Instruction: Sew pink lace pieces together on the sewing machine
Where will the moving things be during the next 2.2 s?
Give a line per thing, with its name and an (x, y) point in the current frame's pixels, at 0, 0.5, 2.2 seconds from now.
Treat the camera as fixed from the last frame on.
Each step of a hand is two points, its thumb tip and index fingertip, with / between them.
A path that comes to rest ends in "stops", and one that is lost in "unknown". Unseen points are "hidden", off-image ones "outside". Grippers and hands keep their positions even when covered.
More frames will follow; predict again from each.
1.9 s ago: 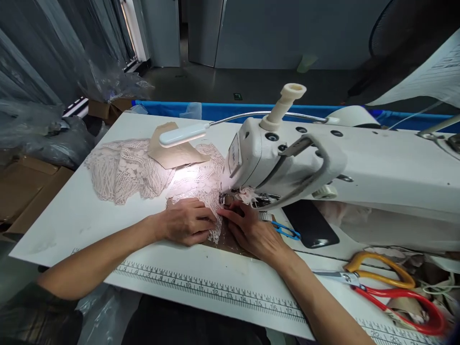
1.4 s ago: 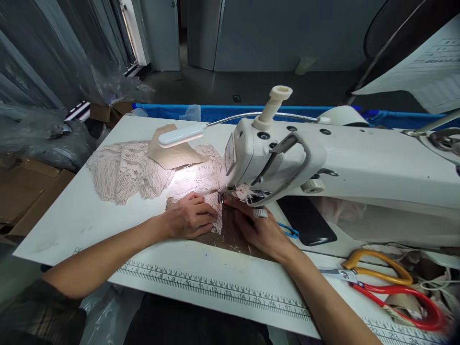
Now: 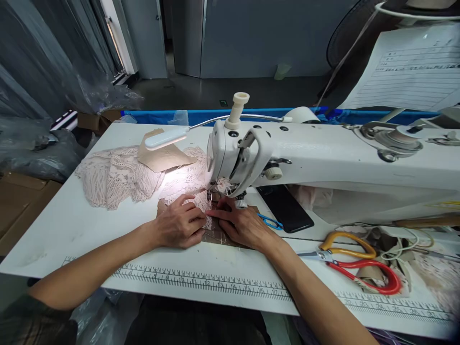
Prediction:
pink lace piece: (192, 194) (192, 192) (194, 176)
left hand: (205, 228)/(206, 225) (204, 223)/(207, 214) (205, 215)/(205, 199)
right hand: (220, 217)/(205, 211) (219, 213)/(208, 202) (234, 195)/(229, 204)

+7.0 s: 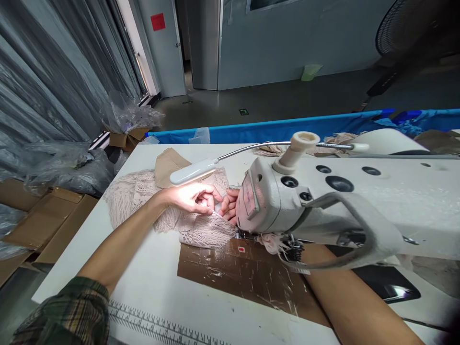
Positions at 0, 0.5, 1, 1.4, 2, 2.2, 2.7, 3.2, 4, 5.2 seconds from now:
pink lace piece: (205, 220) (206, 221) (210, 218) (213, 222) (213, 223) (213, 223) (213, 223) (213, 223) stops
blue thread snips: hidden hidden hidden (326, 282) (326, 282) (326, 282) (326, 282) (326, 282) (326, 282) (271, 285)
left hand: (212, 215)/(220, 205) (217, 213)/(220, 203) (219, 240)/(222, 216) (227, 261)/(234, 237) (225, 258)/(233, 235) (225, 260)/(234, 235) (227, 260)/(232, 235) (227, 260)/(234, 235) (231, 247)/(233, 234) (227, 254)/(231, 236)

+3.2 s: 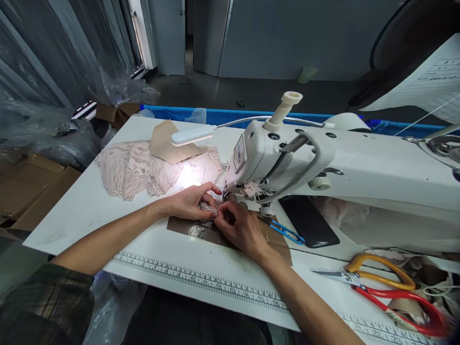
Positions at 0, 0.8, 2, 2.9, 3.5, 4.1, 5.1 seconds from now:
blue thread snips: (284, 231) (284, 231) (246, 231) (233, 218) (230, 217) (231, 219) (255, 214)
left hand: (213, 215)/(222, 197) (218, 203)/(221, 196) (214, 209)/(219, 198) (212, 208)/(218, 200) (212, 208)/(218, 202) (213, 209)/(217, 205) (212, 194)/(214, 194)
right hand: (219, 214)/(221, 219) (218, 212)/(214, 204) (242, 229)/(238, 223) (226, 217)/(228, 213) (223, 217)/(224, 212) (222, 214)/(223, 218) (247, 207)/(246, 209)

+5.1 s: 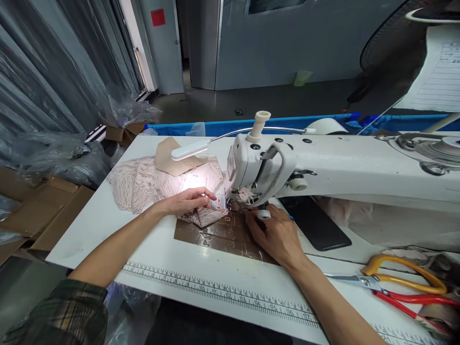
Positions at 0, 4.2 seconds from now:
blue thread snips: (257, 219) (275, 208)
left hand: (213, 202)/(216, 202) (207, 212)/(214, 190)
right hand: (248, 212)/(249, 215) (262, 203)/(256, 197)

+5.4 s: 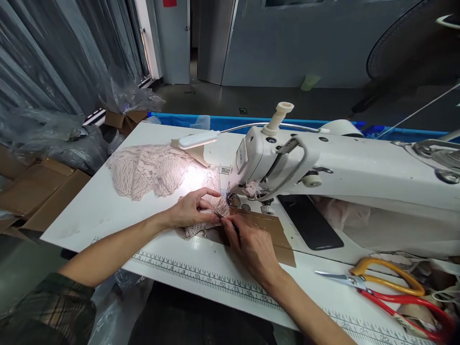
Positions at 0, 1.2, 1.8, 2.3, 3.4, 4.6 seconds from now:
pink lace piece: (206, 199) (205, 199) (204, 198) (199, 186) (201, 176) (203, 180)
blue thread snips: (227, 221) (225, 218) (258, 220) (290, 228) stops
left hand: (219, 221)/(219, 198) (220, 219)/(216, 194) (206, 210)/(210, 192) (189, 175)/(189, 180) (190, 165)/(185, 161) (197, 173)/(187, 163)
right hand: (225, 220)/(225, 223) (223, 213)/(224, 226) (252, 215)/(247, 214) (246, 218)/(240, 214) (252, 217)/(242, 214) (251, 218)/(242, 214)

